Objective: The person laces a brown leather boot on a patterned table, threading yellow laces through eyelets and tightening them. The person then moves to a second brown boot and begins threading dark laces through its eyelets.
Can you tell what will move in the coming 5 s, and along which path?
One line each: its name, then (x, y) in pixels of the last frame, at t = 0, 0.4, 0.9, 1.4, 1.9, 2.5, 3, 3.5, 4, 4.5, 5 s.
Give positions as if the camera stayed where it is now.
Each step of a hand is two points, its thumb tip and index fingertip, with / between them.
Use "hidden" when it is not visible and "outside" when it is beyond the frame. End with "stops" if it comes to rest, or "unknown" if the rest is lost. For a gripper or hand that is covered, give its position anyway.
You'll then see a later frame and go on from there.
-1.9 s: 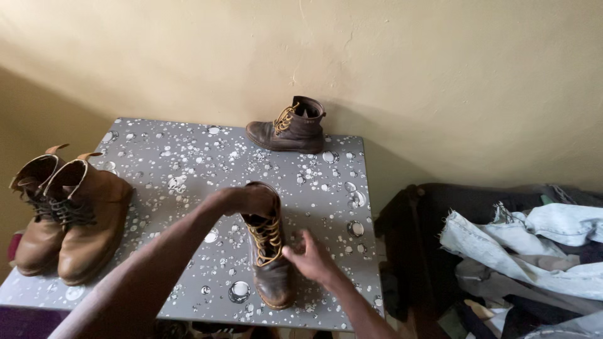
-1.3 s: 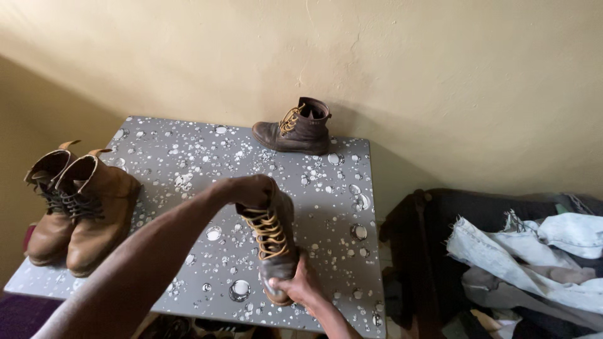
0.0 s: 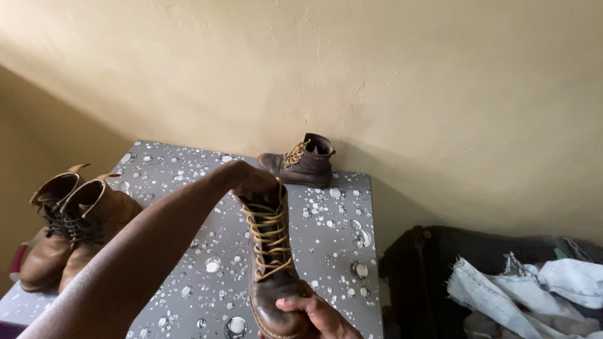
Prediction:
dark brown boot with yellow laces: (272, 259) (273, 252) (272, 249) (272, 249) (274, 247) (249, 205) (205, 182) (170, 167) (190, 153) stops
tan leather boot: (99, 218) (99, 218) (99, 218) (99, 218) (99, 218) (99, 218) (99, 218) (99, 218) (99, 218) (58, 194) (68, 217)
left hand: (273, 197)/(274, 200) (278, 194)/(280, 199) (269, 208)/(275, 198) (270, 205)/(272, 199) (268, 211)/(274, 197) (235, 180)/(236, 173) (189, 167)/(190, 167) (186, 133)/(190, 130) (163, 133)/(160, 130) (118, 189)/(106, 170) (109, 197)/(97, 195)
right hand: (281, 304)/(268, 285) (284, 291)/(273, 282) (279, 284)/(266, 279) (280, 284)/(267, 279) (283, 275)/(273, 270) (325, 254)/(323, 257) (331, 260)/(327, 262) (339, 271)/(332, 271) (330, 264)/(324, 264) (306, 267)/(304, 268) (323, 286)/(316, 285)

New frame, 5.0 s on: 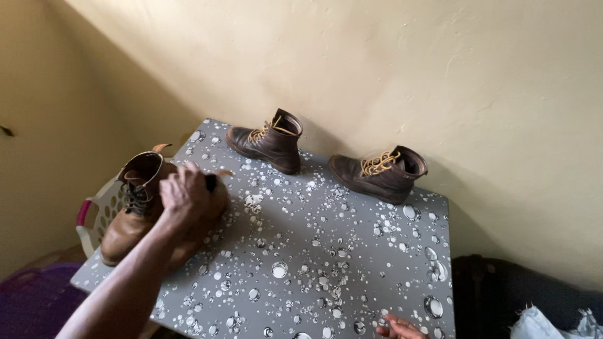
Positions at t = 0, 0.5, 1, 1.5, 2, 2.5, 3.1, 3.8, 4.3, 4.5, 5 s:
tan leather boot: (200, 217) (352, 286) (391, 296) (405, 294) (405, 294) (405, 294) (394, 294) (403, 298) (403, 298) (403, 298) (391, 287)
tan leather boot: (135, 207) (135, 207) (135, 207) (135, 207) (184, 182) (168, 203) (328, 263) (373, 274) (373, 274) (373, 274) (364, 270)
left hand: (201, 180)/(190, 175) (335, 228)/(327, 221) (387, 233)/(381, 228) (288, 207)/(288, 198) (219, 191)/(204, 148) (192, 192)/(172, 180) (357, 226)/(351, 215) (391, 249)/(390, 242) (392, 291)/(385, 283) (380, 300)/(369, 273) (357, 289)/(332, 256)
right hand: (391, 315)/(380, 310) (402, 332)/(393, 325) outside/(425, 334) outside/(406, 337) outside/(421, 327) (376, 328)/(414, 319) (375, 338)/(407, 328) (390, 330)/(416, 306) (411, 288)/(422, 276) (402, 272)/(420, 268) (395, 271)/(413, 264)

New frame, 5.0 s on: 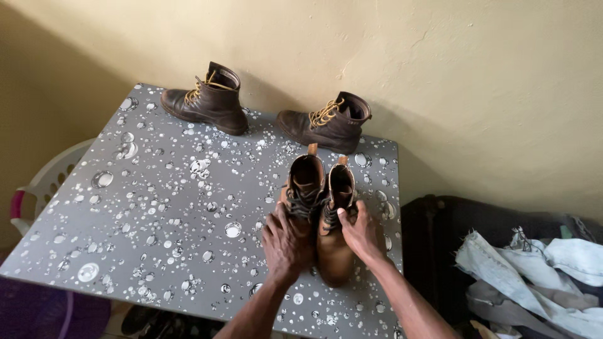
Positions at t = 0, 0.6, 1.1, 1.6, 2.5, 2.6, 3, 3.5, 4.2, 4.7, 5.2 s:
tan leather boot: (336, 224) (338, 223) (338, 223) (339, 221) (337, 230) (336, 230) (333, 229) (333, 229) (328, 235) (322, 233) (314, 242)
tan leather boot: (301, 207) (197, 164) (144, 161) (146, 170) stops
dark boot lace: (333, 214) (333, 214) (333, 214) (333, 214) (344, 214) (344, 214) (338, 217) (309, 199) (264, 217) (321, 225) (320, 237)
left hand: (304, 230)/(276, 204) (199, 189)/(184, 183) (158, 199)/(136, 171) (336, 253)/(332, 227) (337, 216)/(339, 203) (340, 220)/(338, 206) (329, 209)/(333, 207) (259, 185)/(264, 186) (334, 204)/(315, 208) (314, 189)/(307, 198) (322, 202)/(314, 208)
right hand: (340, 209)/(357, 201) (342, 229)/(360, 218) (341, 237)/(360, 226) (341, 259)/(363, 237) (349, 202)/(362, 198) (347, 204)/(361, 198) (350, 205)/(360, 200) (351, 206)/(360, 202) (343, 205)/(338, 206) (351, 251)/(348, 246) (348, 222)/(351, 221)

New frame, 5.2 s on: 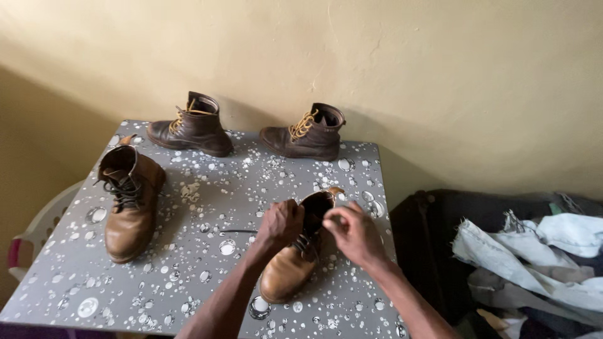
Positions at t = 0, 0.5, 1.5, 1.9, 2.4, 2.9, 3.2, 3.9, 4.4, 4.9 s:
tan leather boot: (298, 248) (302, 253) (308, 241) (312, 240) (315, 243) (314, 244) (313, 246) (295, 243) (307, 249) (320, 249)
dark boot lace: (303, 242) (301, 241) (312, 236) (325, 239) (290, 219) (286, 236) (304, 239) (300, 231) (320, 233) (337, 232)
left hand: (301, 208)/(295, 216) (294, 216)/(291, 217) (299, 212)/(296, 202) (322, 225)/(316, 213) (207, 160)/(208, 182) (278, 202)/(269, 215) (311, 207)/(298, 222) (283, 196)/(281, 205) (290, 201)/(284, 213) (308, 203)/(301, 217)
right hand: (327, 223)/(332, 223) (319, 217)/(309, 218) (318, 217)/(335, 201) (336, 221)/(339, 198) (340, 216)/(341, 202) (316, 213)/(324, 211) (320, 226)/(322, 223) (342, 226)/(330, 229) (360, 232)/(374, 264) (366, 240)/(366, 248)

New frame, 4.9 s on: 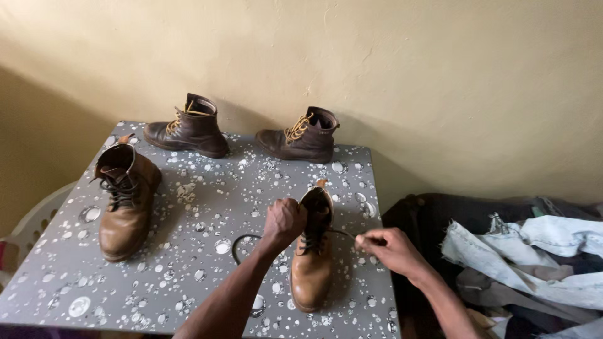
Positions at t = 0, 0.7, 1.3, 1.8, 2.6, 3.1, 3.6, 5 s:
tan leather boot: (313, 250) (311, 250) (317, 258) (307, 251) (312, 257) (312, 256) (307, 254) (297, 253)
dark boot lace: (330, 232) (307, 242) (311, 249) (307, 247) (340, 262) (310, 247) (267, 223) (304, 244)
left hand: (301, 205)/(294, 219) (295, 204)/(289, 217) (307, 211)/(299, 221) (294, 207)/(289, 216) (319, 242)/(319, 223) (305, 232)/(315, 227) (187, 148)/(197, 135) (293, 211)/(285, 204)
right hand: (357, 238)/(358, 247) (321, 232)/(323, 231) (323, 227)/(319, 233) (349, 267)/(343, 260) (329, 219)/(339, 227) (337, 229)/(341, 223) (331, 223)/(335, 218) (324, 240)/(319, 251)

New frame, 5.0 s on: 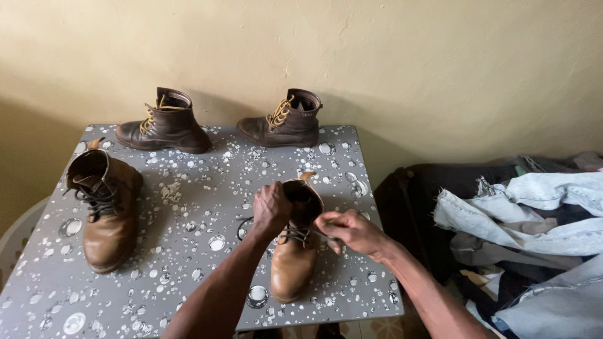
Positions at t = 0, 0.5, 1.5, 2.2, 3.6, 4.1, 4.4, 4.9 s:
tan leather boot: (296, 240) (298, 229) (300, 229) (310, 232) (314, 231) (306, 233) (303, 232) (304, 240)
dark boot lace: (301, 232) (314, 227) (316, 215) (265, 218) (286, 202) (254, 216) (259, 233) (219, 237)
left hand: (287, 198)/(278, 192) (283, 190)/(278, 182) (287, 190)/(285, 182) (308, 230)/(311, 213) (248, 180)/(264, 172) (138, 156)/(149, 137) (242, 191)/(237, 191) (294, 202)/(285, 204)
right hand: (322, 225)/(318, 236) (344, 246)/(331, 259) (399, 188)/(393, 183) (348, 222)/(358, 215) (344, 200)/(346, 203) (330, 200)/(337, 197) (299, 219)/(303, 214) (294, 227)/(297, 218)

